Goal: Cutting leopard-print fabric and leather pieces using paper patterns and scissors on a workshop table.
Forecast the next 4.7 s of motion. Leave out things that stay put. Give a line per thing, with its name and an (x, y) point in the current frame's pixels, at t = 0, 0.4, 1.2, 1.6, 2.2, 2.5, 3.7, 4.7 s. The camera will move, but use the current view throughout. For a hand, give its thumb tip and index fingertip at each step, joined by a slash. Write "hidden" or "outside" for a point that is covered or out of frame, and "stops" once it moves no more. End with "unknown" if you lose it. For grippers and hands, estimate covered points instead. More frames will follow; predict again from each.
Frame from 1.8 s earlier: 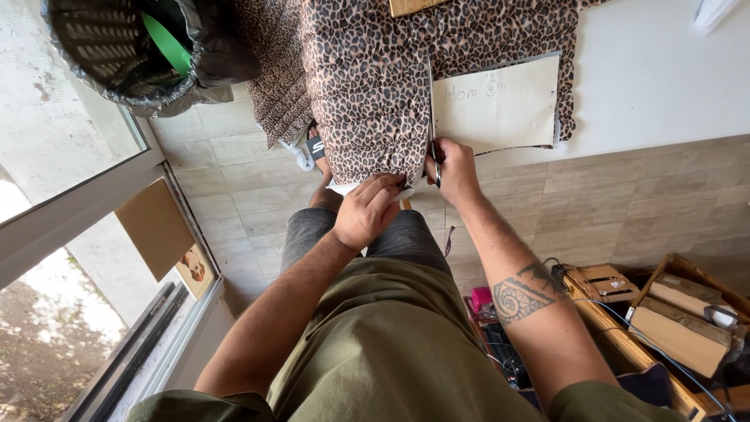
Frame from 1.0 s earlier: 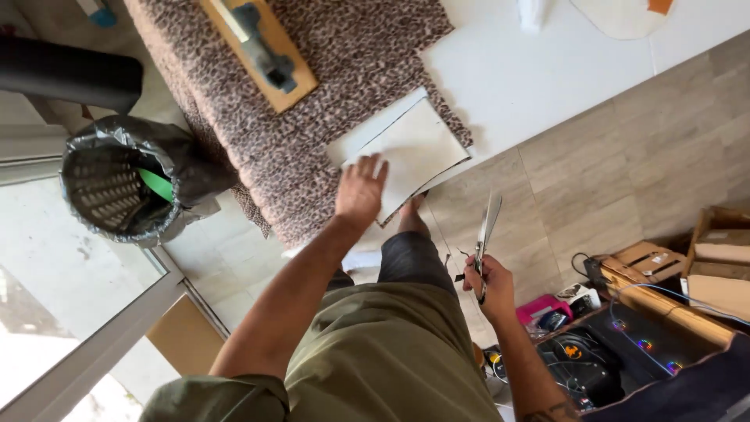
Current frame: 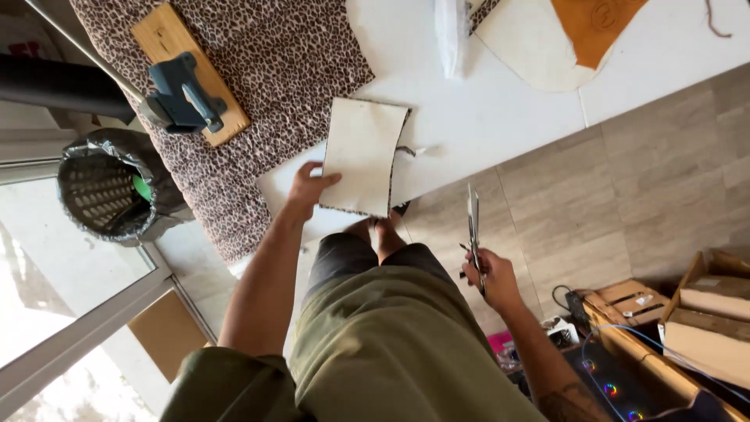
metal scissors: (473, 238) (476, 257) (550, 257) (545, 257) (551, 274) (559, 280) (562, 296) (544, 294)
cream paper pattern marked Mora 4: (362, 156) (352, 182) (372, 163) (400, 164) (469, 145) (484, 165) (465, 194) (447, 185)
leopard-print fabric panel: (366, 162) (356, 187) (379, 166) (408, 166) (488, 162) (509, 187) (480, 211) (459, 200)
left hand: (337, 182)/(325, 171) (329, 221)/(325, 215) (383, 193)/(380, 190) (414, 187)/(401, 181) (490, 233)/(456, 212) (510, 250)/(470, 227) (485, 278)/(452, 260) (472, 278)/(442, 257)
right hand: (463, 270)/(466, 265) (460, 285)/(463, 281) (546, 294)/(544, 286) (545, 293)/(541, 283) (537, 316)/(537, 293) (539, 318)/(537, 287) (544, 339)/(536, 311) (524, 324)/(521, 310)

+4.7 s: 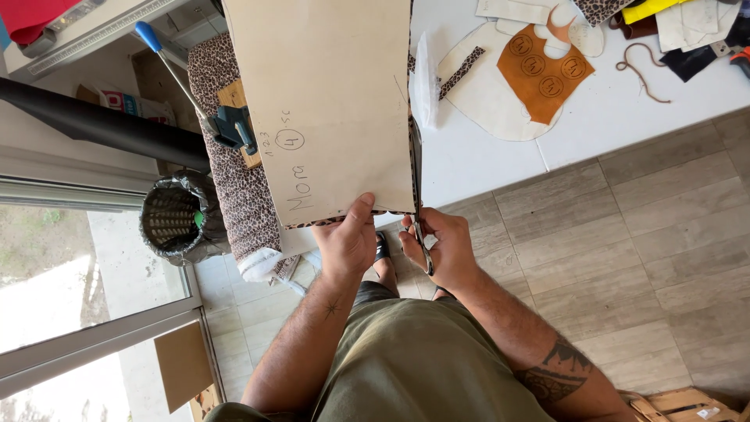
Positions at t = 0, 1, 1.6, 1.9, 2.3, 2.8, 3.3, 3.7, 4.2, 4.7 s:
metal scissors: (417, 211) (419, 197) (431, 196) (455, 185) (464, 178) (429, 146) (464, 61) stops
cream paper pattern marked Mora 4: (328, 105) (333, 115) (347, 113) (331, 109) (318, 138) (327, 121) (421, 105) (507, 93) (532, 28) (524, 33)
leopard-print fabric panel: (333, 113) (337, 120) (350, 117) (335, 113) (319, 142) (323, 118) (418, 100) (497, 86) (521, 24) (514, 32)
left hand: (368, 198)/(340, 172) (365, 205)/(341, 180) (361, 198)/(335, 171) (355, 194)/(326, 166) (323, 197)/(313, 184) (312, 163)/(308, 154) (368, 128)/(372, 105) (489, 50)/(488, 45) (511, 40)/(502, 56) (509, 52)/(506, 67)
right hand: (401, 232)/(404, 228) (402, 231)/(409, 225) (416, 231)/(416, 220) (433, 218)/(435, 206) (456, 210)/(474, 188) (446, 169)/(445, 160) (451, 121)/(455, 115) (513, 92)/(508, 79) (547, 13)/(553, 8) (552, 81)/(555, 82)

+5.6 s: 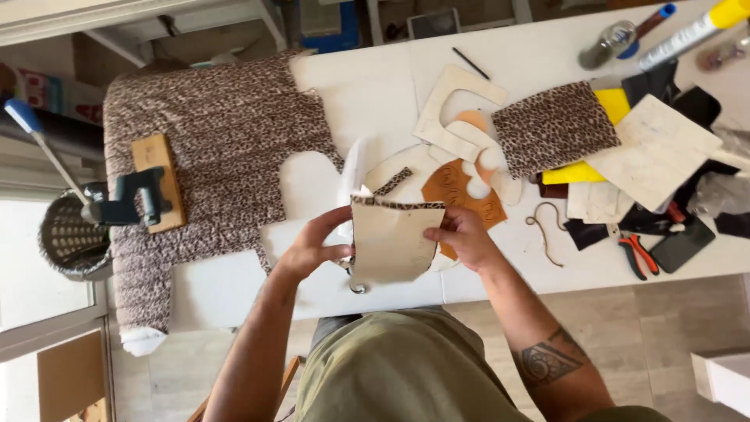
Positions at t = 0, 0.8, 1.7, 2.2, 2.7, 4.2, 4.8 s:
cream paper pattern marked Mora 4: (395, 240) (388, 288) (386, 250) (376, 252) (426, 197) (421, 203) (421, 203)
leopard-print fabric panel: (395, 229) (393, 272) (376, 221) (334, 225) (314, 228) (382, 221) (328, 247)
left hand: (355, 251)/(355, 212) (414, 255)/(403, 243) (383, 230)/(369, 230) (323, 220)/(323, 228) (287, 203)/(297, 219) (323, 217)/(317, 202) (293, 240)/(287, 232)
right hand: (423, 234)/(426, 220) (427, 243)/(427, 242) (423, 250)/(425, 241) (398, 242)/(405, 238) (378, 229)/(394, 199) (435, 227)/(435, 225) (389, 272)/(394, 253)

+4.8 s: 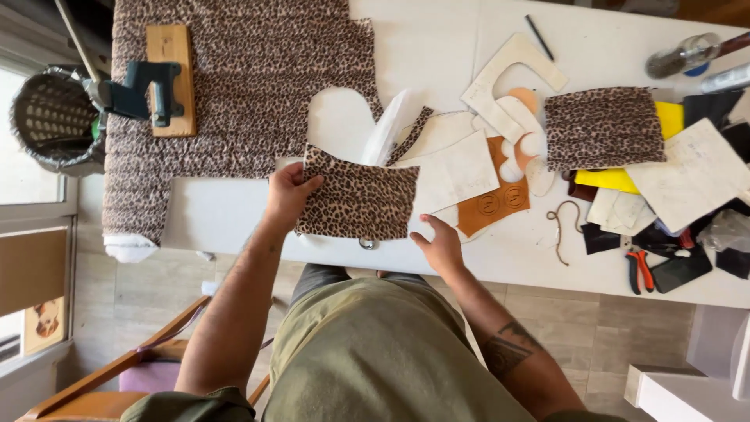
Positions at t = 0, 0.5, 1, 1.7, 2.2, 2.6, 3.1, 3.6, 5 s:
metal scissors: (367, 241) (338, 218) (334, 221) (406, 228) (384, 211) (374, 207) (372, 209) (385, 230) (395, 229)
leopard-print fabric panel: (357, 197) (286, 207) (249, 200) (305, 229) (356, 229) (348, 221) stops
left hand: (323, 180)/(317, 171) (257, 196)/(253, 185) (224, 176)/(225, 171) (317, 203)/(322, 196) (369, 202)/(372, 195) (358, 199)/(363, 191) (358, 203)/(365, 192) (371, 198)/(377, 187) (380, 184)/(385, 173)
right hand: (408, 235)/(416, 218) (357, 242)/(361, 217) (367, 239)/(371, 226) (411, 276)/(419, 255) (366, 266)/(391, 245) (352, 260)/(380, 232) (356, 250)/(380, 235) (363, 253)/(386, 237) (374, 238)/(389, 230)

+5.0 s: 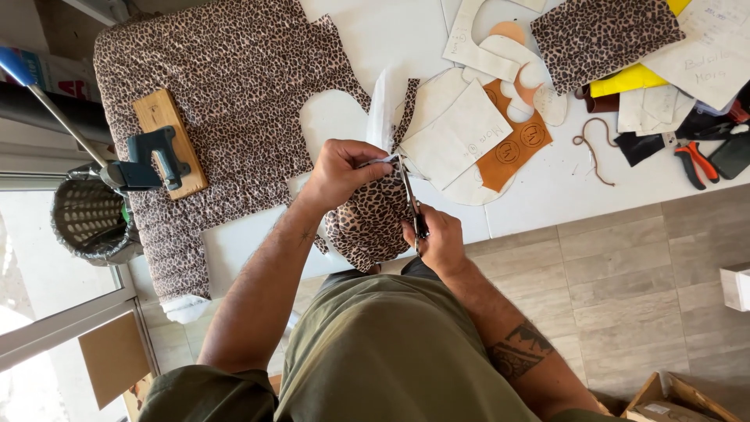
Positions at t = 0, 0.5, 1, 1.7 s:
metal scissors: (412, 205) (409, 201) (404, 191) (496, 187)
leopard-print fabric panel: (369, 219) (365, 195) (366, 193) (372, 182)
left hand: (387, 169)/(387, 157) (383, 164)/(383, 154) (380, 167)/(383, 155) (348, 158)/(347, 154)
right hand: (400, 225)/(413, 212) (399, 221)/(408, 209) (394, 211)/(406, 196) (474, 200)/(473, 195)

